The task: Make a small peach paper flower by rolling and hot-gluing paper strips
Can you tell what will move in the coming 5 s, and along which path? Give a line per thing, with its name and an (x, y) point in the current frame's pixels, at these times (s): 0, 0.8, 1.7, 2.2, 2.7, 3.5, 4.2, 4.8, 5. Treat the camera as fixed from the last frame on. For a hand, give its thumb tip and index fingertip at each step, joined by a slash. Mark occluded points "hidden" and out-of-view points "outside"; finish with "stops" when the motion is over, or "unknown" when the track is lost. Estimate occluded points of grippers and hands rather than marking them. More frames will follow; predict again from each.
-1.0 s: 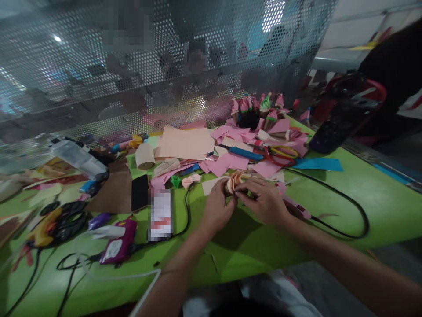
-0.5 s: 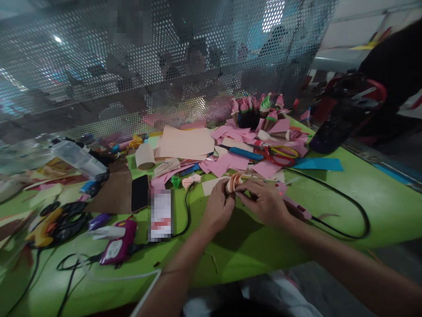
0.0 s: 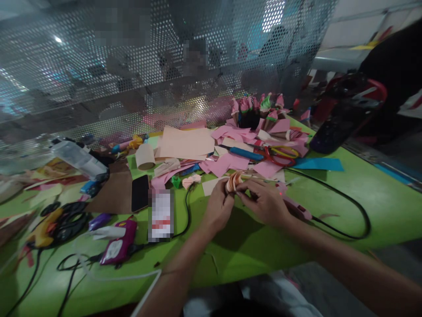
peach paper flower: (233, 183) (234, 182) (233, 183) (231, 183) (230, 182) (224, 179) (230, 180) (234, 178) (235, 178)
left hand: (232, 193)/(235, 180) (234, 191)/(235, 178) (230, 187)/(235, 179) (228, 187)/(234, 178) (227, 185)/(232, 176) (220, 182)/(227, 179) (233, 190)/(233, 175) stops

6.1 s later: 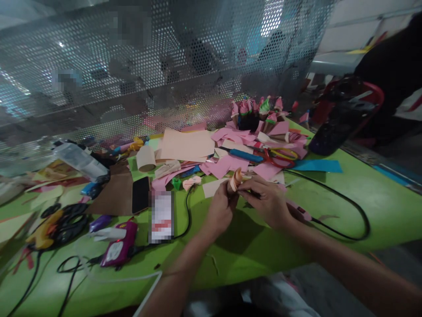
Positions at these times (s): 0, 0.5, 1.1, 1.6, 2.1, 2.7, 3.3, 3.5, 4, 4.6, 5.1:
peach paper flower: (236, 180) (234, 178) (229, 177) (229, 177) (227, 176) (226, 179) stops
left hand: (238, 194)/(235, 181) (238, 193)/(235, 182) (234, 188)/(232, 183) (233, 189)/(231, 183) (232, 189)/(230, 182) (231, 187)/(229, 183) (230, 187)/(228, 185) stops

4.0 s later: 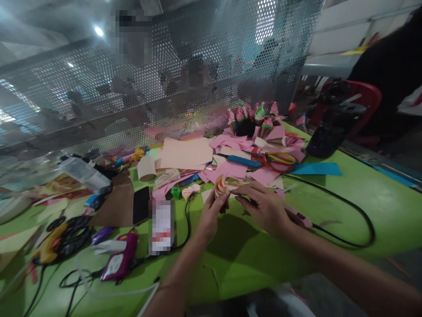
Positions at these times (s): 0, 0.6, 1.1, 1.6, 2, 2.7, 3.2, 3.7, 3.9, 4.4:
peach paper flower: (221, 187) (221, 186) (221, 186) (222, 187) (221, 188) (222, 188) (224, 188) (229, 192) stops
left hand: (226, 193)/(227, 197) (226, 193)/(227, 196) (226, 193)/(227, 195) (227, 194)/(228, 194) (225, 194)/(228, 195) (226, 195)/(228, 196) (228, 195)/(229, 195) (235, 200)/(234, 193) stops

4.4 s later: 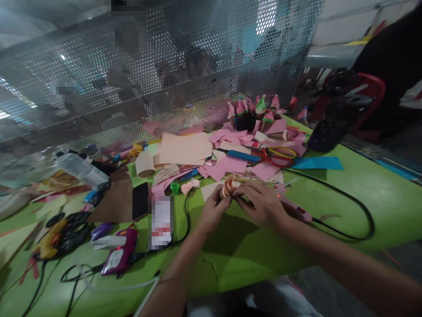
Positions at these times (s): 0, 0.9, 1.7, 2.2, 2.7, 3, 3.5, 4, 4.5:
left hand: (234, 196)/(233, 188) (229, 192)/(228, 190) (226, 191)/(226, 190) (227, 191)/(226, 191) (227, 191)/(227, 185) (226, 191)/(226, 188) (226, 192)/(226, 183) (227, 193)/(228, 183) (224, 190)/(225, 182)

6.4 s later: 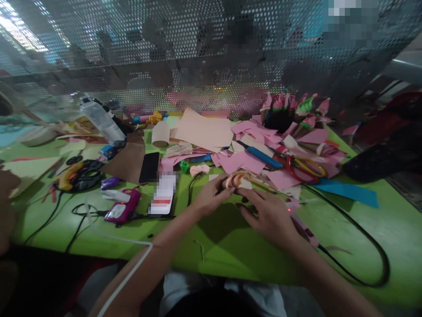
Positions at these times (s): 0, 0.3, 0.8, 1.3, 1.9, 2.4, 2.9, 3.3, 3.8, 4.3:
peach paper flower: (233, 180) (233, 180) (230, 176) (225, 172) (225, 172) (227, 174) stops
light pink hot glue gun: (293, 212) (293, 212) (285, 208) (286, 204) (279, 188) (271, 190) (271, 188) (273, 187) (272, 189) (271, 190)
left hand: (235, 189)/(239, 180) (234, 187)/(236, 180) (231, 185)/(234, 177) (228, 178)/(230, 170) (228, 179)/(230, 171) (228, 181)/(231, 174) stops
right hand: (243, 203)/(235, 193) (248, 200)/(242, 190) (290, 224)/(294, 214) (296, 216)/(298, 205) (275, 205)/(273, 212) (261, 206)/(269, 218) (261, 203)/(277, 220) (263, 202)/(272, 216) (262, 205)/(280, 223) (260, 206)/(274, 222)

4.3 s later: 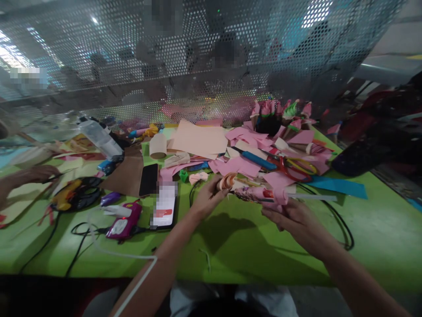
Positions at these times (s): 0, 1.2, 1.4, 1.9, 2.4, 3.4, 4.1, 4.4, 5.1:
light pink hot glue gun: (267, 192) (265, 194) (271, 194) (275, 204) (291, 197) hidden hidden hidden hidden
right hand: (259, 208)/(274, 223) (258, 209)/(271, 223) (263, 207)/(282, 225) (279, 210)/(295, 220) (240, 192)/(234, 192) stops

